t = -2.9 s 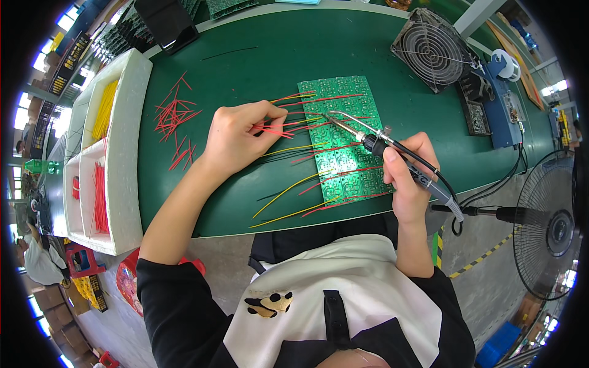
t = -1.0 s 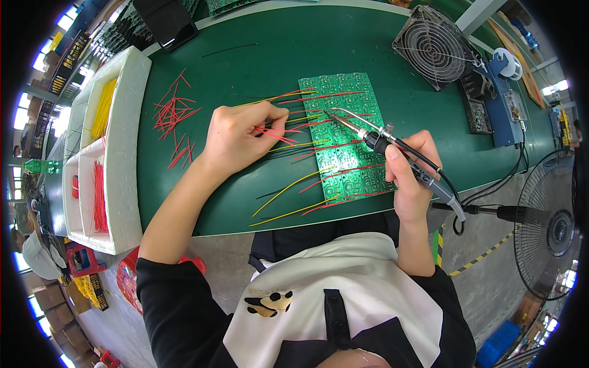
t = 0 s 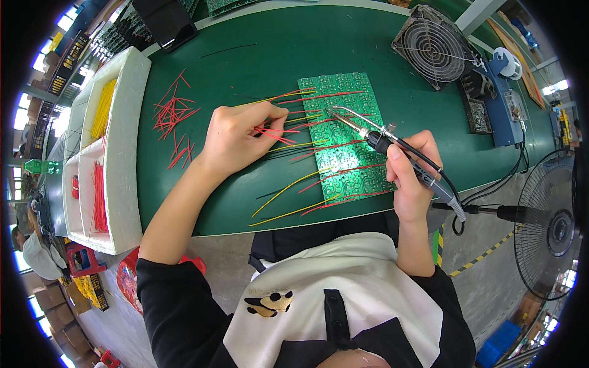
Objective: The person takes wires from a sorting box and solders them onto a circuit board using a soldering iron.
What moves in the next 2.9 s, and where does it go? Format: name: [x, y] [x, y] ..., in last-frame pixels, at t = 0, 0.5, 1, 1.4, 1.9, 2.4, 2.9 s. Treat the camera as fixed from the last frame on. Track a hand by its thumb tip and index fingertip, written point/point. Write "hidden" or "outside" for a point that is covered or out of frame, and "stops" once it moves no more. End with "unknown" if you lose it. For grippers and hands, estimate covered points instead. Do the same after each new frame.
soldering iron with solder feeder: [393, 153] [395, 153] [396, 152] [398, 152] [399, 150] [467, 146] [470, 144]
bunch of short red wires: [270, 132] [269, 132] [270, 132] [269, 129] [275, 121] [284, 101] [273, 98]
left hand: [277, 118]/[281, 115] [278, 119]/[282, 114] [278, 119]/[284, 113] [277, 118]/[282, 113] [265, 121]/[277, 113] [265, 109]/[266, 102] [272, 108]/[273, 104]

